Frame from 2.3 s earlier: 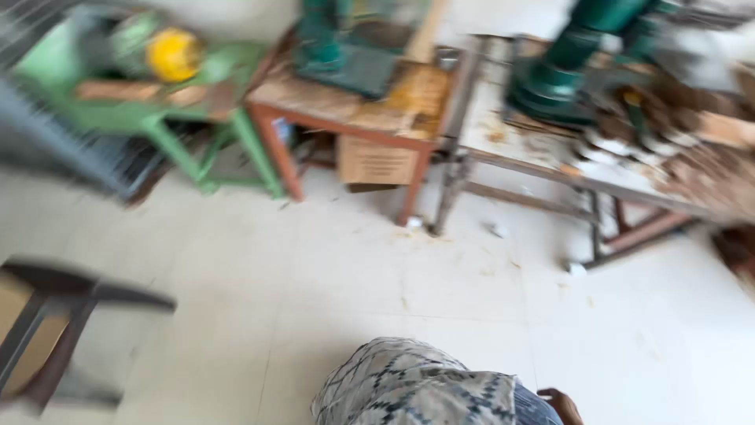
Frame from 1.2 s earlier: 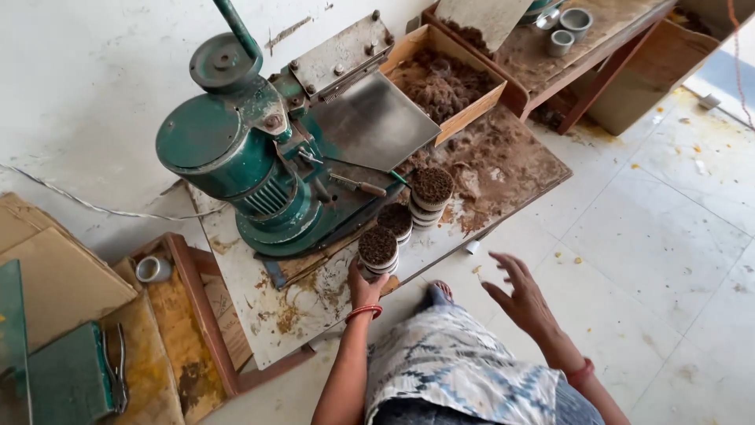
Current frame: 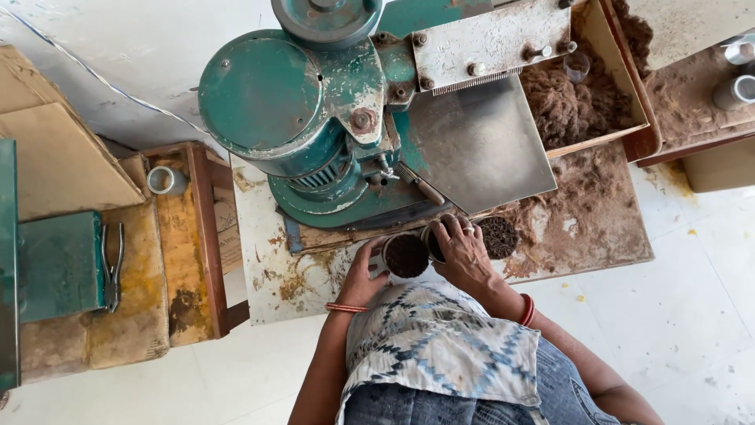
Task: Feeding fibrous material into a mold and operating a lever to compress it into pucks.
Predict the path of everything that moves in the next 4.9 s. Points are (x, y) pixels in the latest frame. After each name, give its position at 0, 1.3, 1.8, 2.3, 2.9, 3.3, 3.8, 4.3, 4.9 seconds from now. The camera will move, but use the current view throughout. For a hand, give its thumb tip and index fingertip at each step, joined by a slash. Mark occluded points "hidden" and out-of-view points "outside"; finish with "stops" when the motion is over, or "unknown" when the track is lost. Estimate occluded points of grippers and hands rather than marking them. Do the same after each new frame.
round bundle of brown fibers in a white ring mold: (445, 241) (535, 153) (551, 181) (571, 216) (544, 176) (505, 147) (486, 134) (476, 128) (476, 122)
left hand: (388, 276)/(381, 238) outside outside unknown
right hand: (436, 263)/(432, 221) (540, 145)/(549, 98) unknown

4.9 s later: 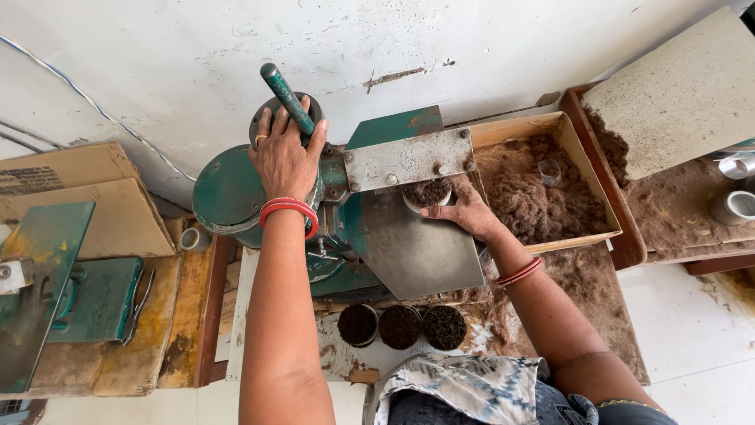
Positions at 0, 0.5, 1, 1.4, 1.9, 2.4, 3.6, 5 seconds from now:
round bundle of brown fibers in a white ring mold: (427, 194) (426, 210) (427, 208) (424, 198) (424, 193) (432, 220) (422, 200) (421, 194)
right hand: (425, 212)/(436, 178) (430, 235)/(448, 190) (425, 230)/(450, 184) (426, 213)/(447, 177) (423, 206)/(434, 179) (434, 243)/(438, 193) (426, 217)/(432, 182) (419, 205)/(411, 176)

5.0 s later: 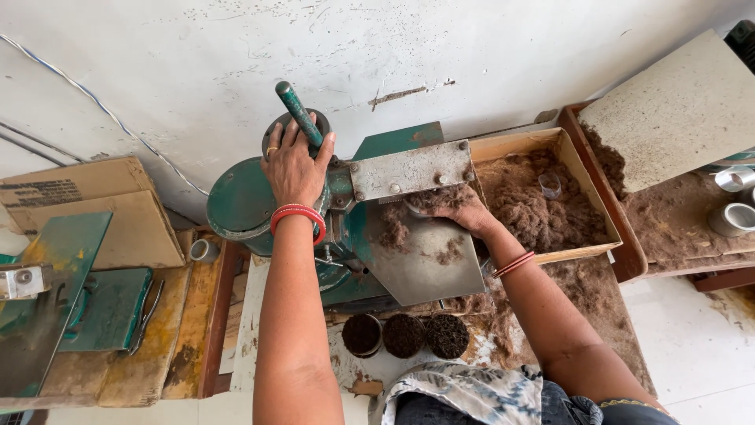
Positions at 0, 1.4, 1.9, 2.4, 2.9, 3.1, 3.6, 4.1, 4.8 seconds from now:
round bundle of brown fibers in a white ring mold: (427, 201) (432, 201) (439, 226) (431, 212) (432, 199) (437, 221) (463, 225) (445, 232) (431, 214)
right hand: (425, 211)/(418, 184) (425, 211)/(425, 190) (439, 256)/(444, 204) (428, 228)/(442, 191) (428, 211)/(438, 183) (434, 248)/(449, 205) (461, 245)/(475, 193) (502, 227)/(520, 194) (428, 238)/(451, 193)

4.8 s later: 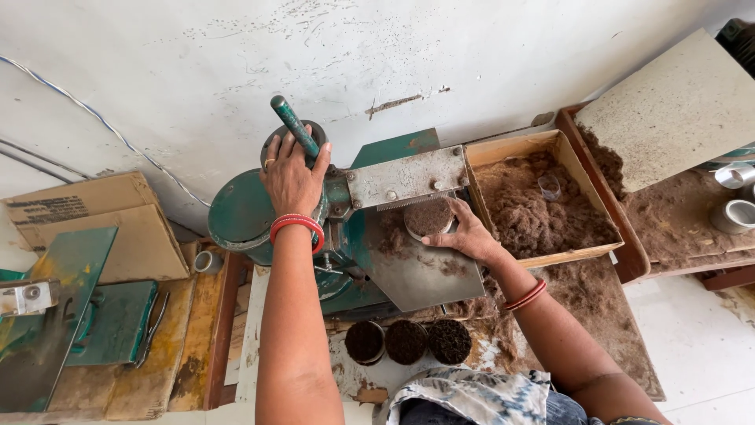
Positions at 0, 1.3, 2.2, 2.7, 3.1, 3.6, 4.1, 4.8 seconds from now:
round bundle of brown fibers in a white ring mold: (428, 218) (432, 228) (426, 204) (433, 226) (426, 210) (428, 202) (431, 225) (425, 209)
right hand: (426, 243)/(448, 197) (427, 256)/(444, 207) (422, 217)/(435, 188) (429, 256)/(441, 202) (424, 229)/(443, 191) (423, 216)/(434, 187) (430, 253)/(442, 202) (427, 216)/(442, 195)

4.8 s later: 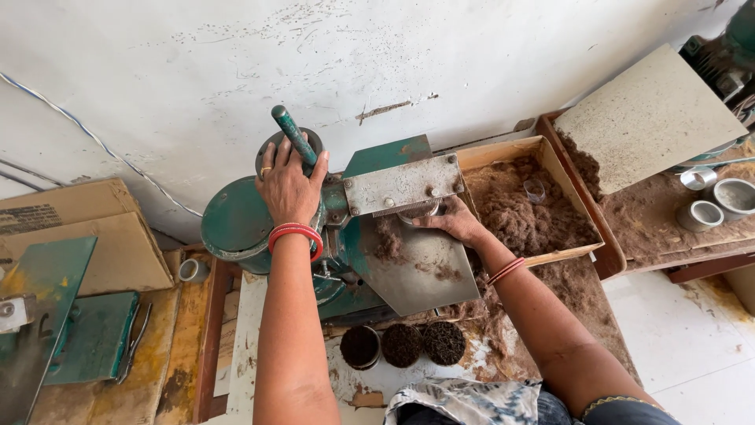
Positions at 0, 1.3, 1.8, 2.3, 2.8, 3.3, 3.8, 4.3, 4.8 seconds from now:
round bundle of brown fibers in a white ring mold: (419, 213) (421, 213) (426, 220) (430, 224) (423, 210) (432, 233) (428, 222) (423, 209) (431, 233)
right hand: (422, 220)/(435, 199) (419, 230)/(438, 195) (426, 243)/(444, 199) (428, 246)/(444, 201) (421, 221)/(429, 195) (437, 259)/(445, 210) (427, 243)/(446, 200) (419, 218)/(425, 191) (441, 264)/(443, 211)

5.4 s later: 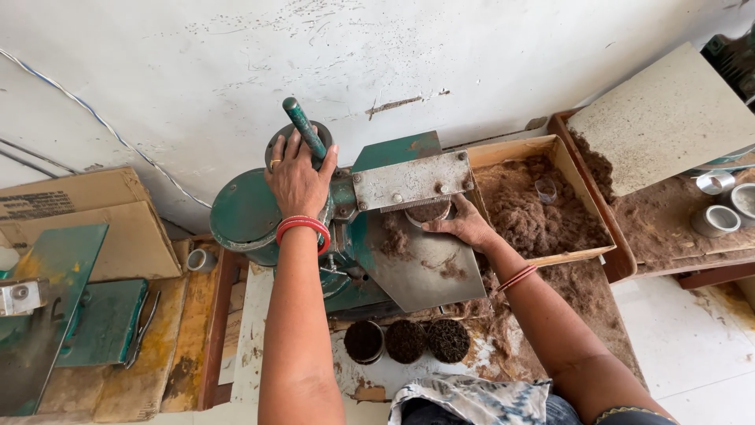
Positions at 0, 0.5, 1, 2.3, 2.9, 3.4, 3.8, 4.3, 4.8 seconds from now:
round bundle of brown fibers in a white ring mold: (428, 213) (431, 216) (432, 221) (432, 221) (428, 207) (437, 228) (430, 217) (428, 204) (438, 227)
right hand: (428, 226)/(443, 192) (433, 235)/(448, 195) (430, 245)/(442, 200) (432, 244)/(447, 200) (427, 210)/(442, 182) (444, 262)/(449, 208) (430, 234)/(449, 195) (431, 211)/(443, 186) (435, 257)/(446, 203)

